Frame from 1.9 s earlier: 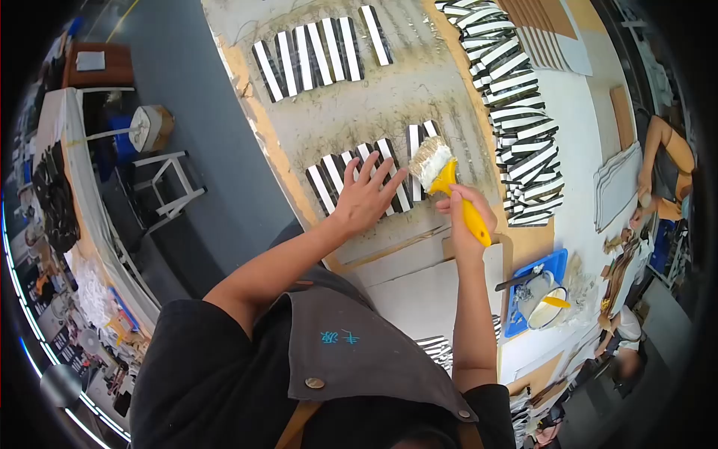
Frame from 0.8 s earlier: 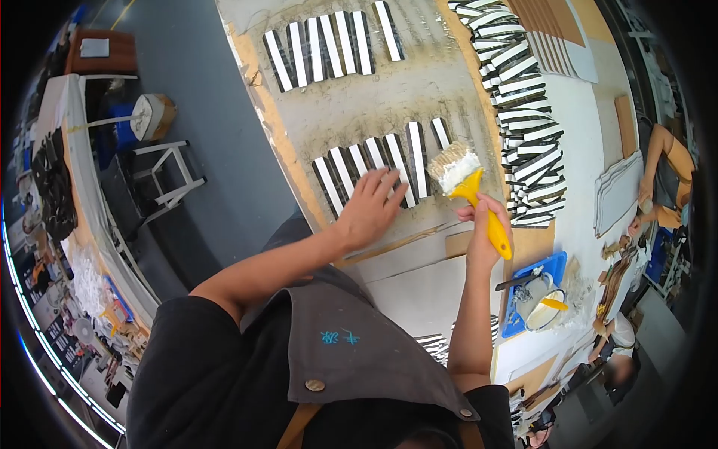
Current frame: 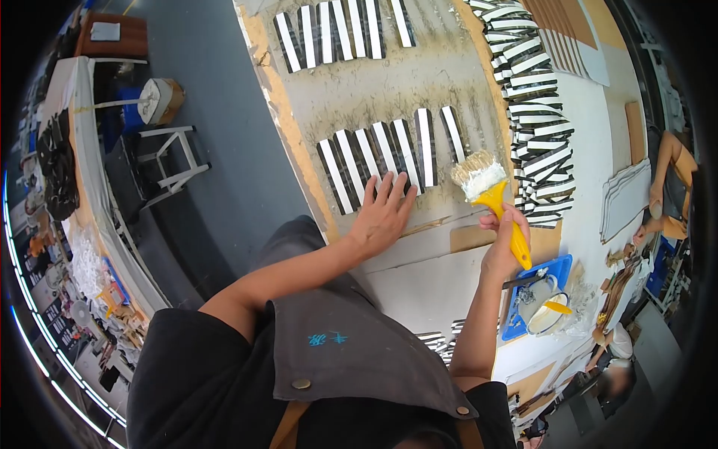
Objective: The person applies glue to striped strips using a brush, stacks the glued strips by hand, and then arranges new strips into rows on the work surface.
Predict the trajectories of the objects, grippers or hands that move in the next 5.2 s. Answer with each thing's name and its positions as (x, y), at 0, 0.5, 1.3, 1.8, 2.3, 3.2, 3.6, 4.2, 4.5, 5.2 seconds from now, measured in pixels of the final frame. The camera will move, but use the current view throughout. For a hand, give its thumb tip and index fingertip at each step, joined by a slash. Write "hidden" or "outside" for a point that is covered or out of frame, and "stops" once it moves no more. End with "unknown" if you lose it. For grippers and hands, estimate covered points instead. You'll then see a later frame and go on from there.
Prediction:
yellow-handled glue brush: (494, 200) (492, 191) (502, 199) (466, 158) (440, 103) (414, 120) (409, 132) (383, 119) (367, 127) (370, 148)
left hand: (403, 214)/(411, 188) (418, 210)/(420, 178) (423, 207)/(417, 175) (430, 207)/(431, 177) (429, 208)/(428, 175) (427, 209)/(424, 173) (426, 210)/(424, 176) (425, 214)/(423, 181) stops
right hand: (507, 213)/(503, 204) (509, 205)/(503, 194) (518, 212)/(512, 203) (479, 159)/(472, 154) (442, 101)/(438, 102) (414, 125)/(412, 121) (408, 129)/(405, 125) (385, 123)/(379, 121) (371, 133)/(367, 129) (369, 147)/(366, 144)

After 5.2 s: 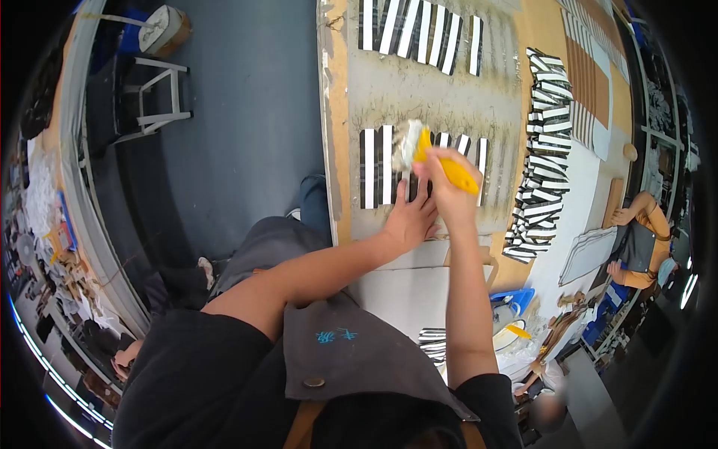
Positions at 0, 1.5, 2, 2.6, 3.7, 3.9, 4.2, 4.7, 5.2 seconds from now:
yellow-handled glue brush: (431, 157) (450, 156) (532, 182) (490, 197) (409, 146) (412, 124) (397, 144) (373, 121) (382, 138)
left hand: (436, 228)/(440, 201) (435, 225)/(441, 198) (438, 215)/(453, 193) (395, 222)/(410, 198) (381, 229)/(384, 195) stops
right hand: (430, 156)/(427, 152) (447, 147)/(444, 143) (543, 192)/(540, 182) (499, 207)/(496, 195) (410, 134)/(407, 132) (415, 129)/(412, 123) (391, 150)/(387, 145) (377, 131)/(373, 124) (383, 139)/(380, 135)

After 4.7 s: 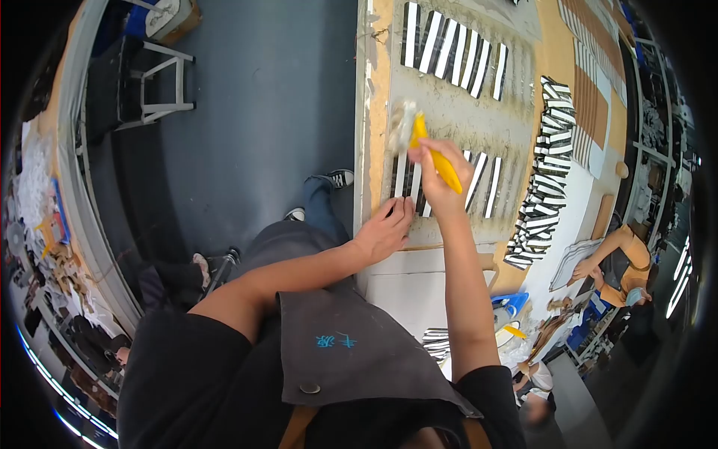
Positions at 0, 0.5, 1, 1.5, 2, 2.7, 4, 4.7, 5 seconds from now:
yellow-handled glue brush: (424, 141) (429, 157) (498, 155) (511, 328) (493, 350) stops
black and white striped strip: (399, 177) (399, 177) (399, 177) (399, 177) (399, 177) (399, 177) (410, 193) (530, 215) (575, 216)
black and white striped strip: (415, 183) (415, 183) (415, 183) (415, 183) (415, 183) (415, 183) (532, 243) stops
left hand: (405, 237)/(411, 206) (404, 239)/(411, 206) (404, 232)/(414, 204) (411, 214)/(430, 205) (423, 181)/(441, 179) (405, 160)/(431, 155) (406, 162)/(408, 162) (509, 189)/(510, 183) (558, 207)/(557, 196)
right hand: (423, 149)/(422, 143) (427, 156)/(424, 153) (502, 170)/(501, 162) (506, 338)/(507, 332) (493, 354)/(491, 350) (429, 208)/(447, 204) (534, 244)/(526, 245) (491, 207)/(503, 203) (489, 207)/(498, 200)

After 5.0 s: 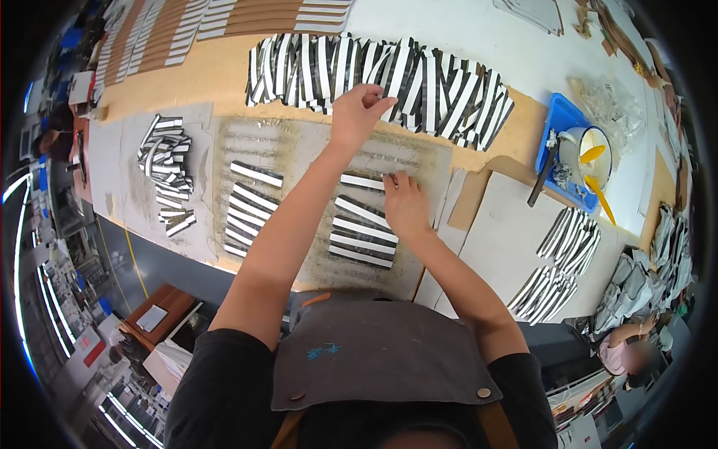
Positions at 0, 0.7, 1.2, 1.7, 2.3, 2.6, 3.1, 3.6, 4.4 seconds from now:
black and white striped strip: (361, 257) (361, 257) (361, 257) (361, 257) (361, 257) (361, 257) (368, 261) (396, 225) (488, 104)
black and white striped strip: (362, 244) (362, 244) (362, 244) (362, 244) (362, 244) (362, 244) (370, 250) (390, 206) (439, 85)
black and white striped strip: (365, 230) (365, 230) (365, 230) (365, 230) (365, 230) (370, 245) (477, 91) (470, 99) (470, 99)
black and white striped strip: (363, 212) (363, 214) (369, 227) (411, 79) stops
black and white striped strip: (368, 183) (373, 181) (468, 85) (458, 93) hidden hidden hidden hidden hidden
left hand: (391, 97)/(377, 94) (342, 218)/(349, 195) (345, 227)/(347, 222) (388, 107)/(379, 90) (337, 258)/(340, 234) (342, 258)/(342, 235) (343, 261)/(346, 245) (372, 237)/(372, 227) (444, 109)/(438, 127)
right hand: (393, 197)/(388, 179) (388, 205)/(386, 190) (452, 103)/(459, 107) (408, 190)/(415, 175) (378, 247)/(376, 238) (382, 252)/(383, 245) (474, 113)/(469, 117) (450, 187)/(431, 191) (497, 116)/(493, 122)

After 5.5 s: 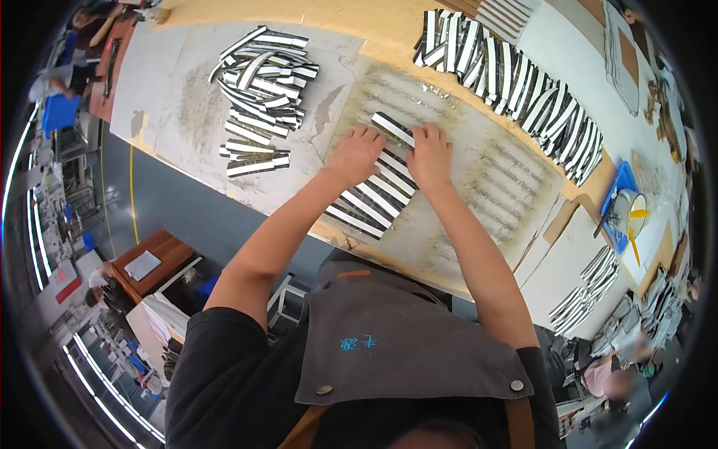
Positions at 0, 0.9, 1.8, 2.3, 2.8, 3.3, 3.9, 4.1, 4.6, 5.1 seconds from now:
black and white striped strip: (366, 209) (366, 209) (366, 209) (366, 209) (366, 209) (366, 209) (366, 209) (366, 209) (366, 218) (434, 224)
black and white striped strip: (377, 199) (377, 199) (377, 199) (377, 199) (377, 199) (377, 199) (363, 191) (365, 196) (392, 204) (415, 221)
black and white striped strip: (388, 189) (388, 189) (424, 109) (504, 63) (483, 57) (485, 60) hidden hidden hidden hidden
black and white striped strip: (395, 177) (395, 177) (416, 93) (492, 62) (467, 53) (468, 49) hidden hidden hidden hidden
black and white striped strip: (395, 164) (392, 163) (411, 70) (458, 12) (463, 9) (463, 9) hidden hidden hidden hidden
black and white striped strip: (395, 130) (396, 133) (503, 70) hidden hidden hidden hidden hidden hidden hidden
left hand: (374, 170)/(383, 144) (371, 181)/(379, 166) (404, 117)/(405, 104) (435, 40)/(435, 42) (463, 53)/(459, 61) (430, 56)/(420, 46) (339, 212)/(354, 181) (343, 213)/(350, 195) (339, 222)/(346, 209) (346, 218)/(353, 212)
right hand: (412, 152)/(414, 132) (409, 151)/(411, 144) (501, 100)/(490, 103) (498, 67)/(491, 70) (480, 60)/(478, 66) (483, 65)/(497, 76) (369, 210)/(372, 186) (369, 217)/(376, 193) (381, 219)/(383, 218) (424, 229)/(421, 226)

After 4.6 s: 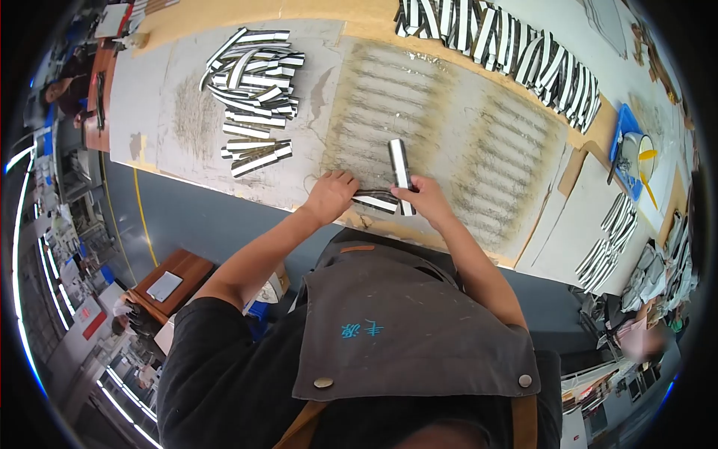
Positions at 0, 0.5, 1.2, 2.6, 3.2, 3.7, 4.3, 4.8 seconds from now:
black and white striped strip: (375, 203) (377, 203) (407, 198) (622, 210) hidden hidden hidden hidden
black and white striped strip: (377, 193) (446, 189) (504, 198) (628, 236) hidden hidden hidden hidden
black and white striped strip: (401, 175) (429, 190) (489, 205) (625, 235) hidden hidden hidden hidden
small bunch of striped strips: (259, 156) (259, 156) (259, 156) (259, 156) (259, 156) (260, 155) (282, 167) (286, 167)
left hand: (350, 202)/(355, 188) (357, 196)/(362, 189) (392, 211)/(386, 208) (620, 224)/(624, 214) (520, 197)/(528, 193) (250, 169)/(250, 141) (270, 181)/(272, 163) (283, 179)/(285, 167)
right hand: (392, 191)/(393, 190) (436, 195)/(433, 192) (486, 219)/(490, 212) (624, 240)/(625, 239) (596, 219)/(598, 210) (459, 174)/(458, 164) (379, 181)/(379, 169) (310, 178)/(304, 163)

